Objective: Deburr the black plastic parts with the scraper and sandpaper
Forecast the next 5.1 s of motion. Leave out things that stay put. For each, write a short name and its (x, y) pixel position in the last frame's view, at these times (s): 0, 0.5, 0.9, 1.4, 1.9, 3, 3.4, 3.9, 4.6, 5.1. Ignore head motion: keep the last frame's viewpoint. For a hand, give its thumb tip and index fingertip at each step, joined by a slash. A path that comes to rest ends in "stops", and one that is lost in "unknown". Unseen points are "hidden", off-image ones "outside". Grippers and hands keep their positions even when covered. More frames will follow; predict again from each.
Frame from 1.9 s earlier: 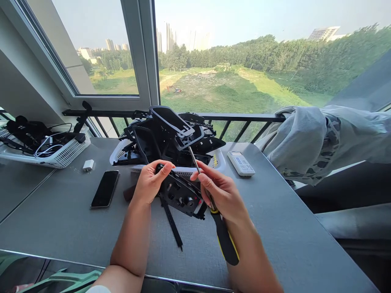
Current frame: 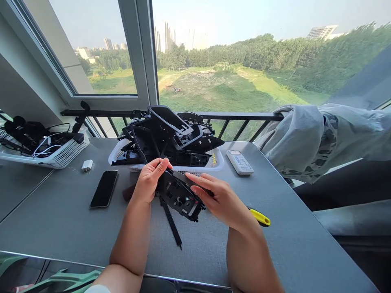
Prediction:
black molded plastic housing: (180, 195) (184, 183) (184, 165) (181, 159) (181, 156) (203, 168) (202, 168) (205, 166) (206, 169) (206, 170)
metal file with black and yellow handle: (220, 197) (211, 179) (208, 186) (208, 181) (201, 182) (224, 192) (223, 193) (228, 191) stops
left hand: (171, 160)/(169, 169) (166, 157)/(164, 161) (168, 161)/(162, 151) (170, 161)/(158, 154) (170, 160)/(164, 158) (112, 203)/(92, 202) (112, 201)/(87, 198) (124, 191)/(103, 187) (110, 203)/(88, 202) (111, 201)/(84, 201)
right hand: (193, 185)/(181, 175) (201, 174)/(193, 162) (200, 183)/(190, 169) (199, 178)/(193, 165) (192, 178)/(190, 175) (234, 166)/(221, 162) (232, 166)/(219, 162) (238, 165)/(226, 161) stops

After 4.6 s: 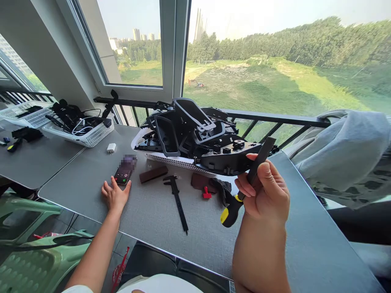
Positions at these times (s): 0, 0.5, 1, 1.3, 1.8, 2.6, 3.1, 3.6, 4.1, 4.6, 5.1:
black molded plastic housing: (229, 160) (229, 160) (210, 180) (194, 202) (185, 206) stops
metal file with black and yellow handle: (246, 186) (247, 186) (223, 186) (207, 197) (196, 185) (190, 190) (200, 186) (194, 190) (197, 188) (199, 187) (204, 186)
smartphone: (125, 171) (125, 171) (126, 168) (124, 168) (139, 171) (173, 167) (175, 168) (174, 169) (180, 171) (168, 169) (143, 170)
left hand: (128, 182)/(111, 177) (129, 180)/(108, 176) (131, 177)/(115, 174) (132, 177)/(115, 174) (152, 184)/(132, 179) (179, 187)/(162, 172) (183, 188)/(162, 173) (182, 189)/(163, 173) (185, 192)/(168, 169) (176, 188)/(148, 166) (151, 186)/(123, 171)
right hand: (263, 160)/(249, 158) (264, 161)/(249, 157) (217, 182)/(207, 183) (180, 190)/(180, 194) (175, 183)/(177, 182) (168, 190)/(169, 176) (178, 177)/(181, 175) (171, 191)/(175, 170) (177, 173)/(180, 165) (181, 174)/(178, 170) (186, 172)/(182, 172)

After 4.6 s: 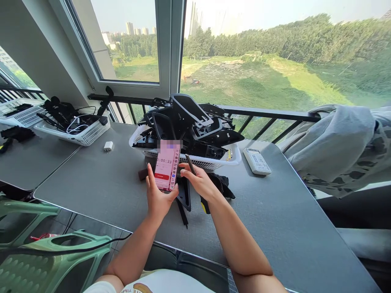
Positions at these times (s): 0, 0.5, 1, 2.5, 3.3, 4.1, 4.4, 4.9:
black molded plastic housing: (183, 192) (183, 192) (183, 192) (204, 168) (199, 176) (190, 176) (192, 173) (199, 171)
metal file with black and yellow handle: (198, 182) (203, 181) (203, 181) (238, 173) (236, 177) (247, 187) (246, 184) (222, 177)
smartphone: (167, 165) (142, 168) (120, 170) (125, 163) stops
left hand: (175, 184)/(147, 163) (151, 183)/(122, 169) (126, 181)/(100, 173) (208, 156)/(205, 156) (204, 161)/(206, 150) (194, 173)/(208, 156) (202, 158)/(205, 152) (191, 151)/(195, 145)
right hand: (180, 170)/(177, 166) (185, 167)/(181, 168) (182, 177)/(181, 174) (241, 147)/(219, 152) (215, 156)/(210, 154) (207, 170)/(203, 163) (217, 163)/(210, 158) (215, 166)/(205, 167)

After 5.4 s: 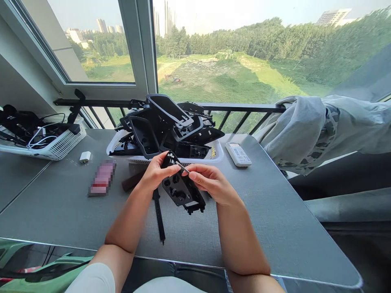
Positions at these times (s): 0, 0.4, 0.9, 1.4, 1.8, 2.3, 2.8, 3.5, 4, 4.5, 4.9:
black molded plastic housing: (181, 185) (180, 187) (180, 189) (184, 185) (185, 178) (191, 171) (193, 173) (178, 153) (177, 152) (155, 152) (142, 157)
metal file with black and yellow handle: (202, 181) (218, 181) (220, 183) (206, 181) (205, 177) (211, 177) (210, 175) (231, 175) (212, 178) (209, 174) (219, 192)
left hand: (182, 167)/(174, 166) (179, 152)/(172, 164) (180, 152)/(175, 164) (175, 153)/(167, 161) (169, 149)/(168, 155) (177, 157)/(175, 137) (190, 177)/(185, 154) (167, 150)/(159, 139) (169, 152)/(155, 136) (178, 160)/(162, 139) (176, 164)/(162, 145)
right hand: (188, 172)/(182, 177) (191, 170)/(186, 166) (189, 173)/(185, 168) (194, 173)/(187, 175) (199, 167)/(193, 170) (207, 155)/(200, 159) (203, 156)/(198, 158) (225, 155)/(214, 154) (208, 159)/(198, 155) (198, 162)/(194, 152) (191, 169)/(187, 163)

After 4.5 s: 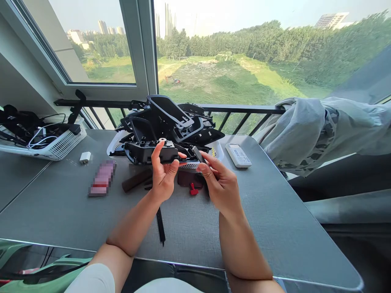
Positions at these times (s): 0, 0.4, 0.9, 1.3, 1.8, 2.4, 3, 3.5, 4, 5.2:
black molded plastic housing: (156, 153) (143, 157) (143, 156) (157, 150) (163, 152) (147, 148) (160, 150) (160, 154) (157, 150) (176, 153)
metal file with black and yellow handle: (210, 175) (220, 193) (222, 191) (210, 181) (202, 181) (226, 190) (209, 177) (203, 185) (223, 195) (202, 186)
left hand: (178, 161)/(163, 140) (177, 165)/(163, 145) (177, 164)/(162, 144) (178, 160)/(158, 138) (184, 162)/(168, 138) (177, 158)/(171, 148) (176, 157)/(171, 147) (183, 164)/(170, 161) (179, 159)/(168, 160) (177, 162)/(177, 146)
right hand: (199, 163)/(194, 152) (192, 170)/(188, 164) (193, 169)/(188, 164) (204, 162)/(197, 159) (191, 167)/(183, 158) (191, 172)/(187, 164) (195, 168)/(187, 161) (186, 173)/(177, 165) (191, 178)/(186, 168) (195, 169)/(186, 160)

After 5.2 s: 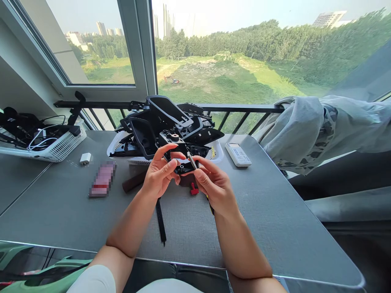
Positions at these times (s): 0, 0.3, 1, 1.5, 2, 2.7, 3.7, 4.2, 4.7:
black molded plastic housing: (176, 153) (179, 147) (163, 144) (160, 140) (165, 148) (164, 146) (166, 147) (161, 147) (160, 147)
metal file with black and yellow handle: (202, 186) (204, 186) (206, 215) (222, 223) (220, 217) (216, 217) (220, 217) (213, 216) (217, 225)
left hand: (177, 162)/(177, 146) (182, 168)/(183, 164) (169, 160)/(176, 157) (168, 160)/(176, 157) (179, 163)/(170, 157) (155, 156)/(162, 159) (166, 161)/(169, 161) (162, 159)/(156, 161) (163, 160)/(157, 162)
right hand: (194, 168)/(186, 159) (198, 172)/(188, 160) (192, 174)/(187, 181) (191, 175)/(188, 184) (195, 173)/(191, 181) (187, 172)/(184, 183) (188, 173)/(186, 184) (186, 171)/(183, 180) (184, 177)/(184, 185)

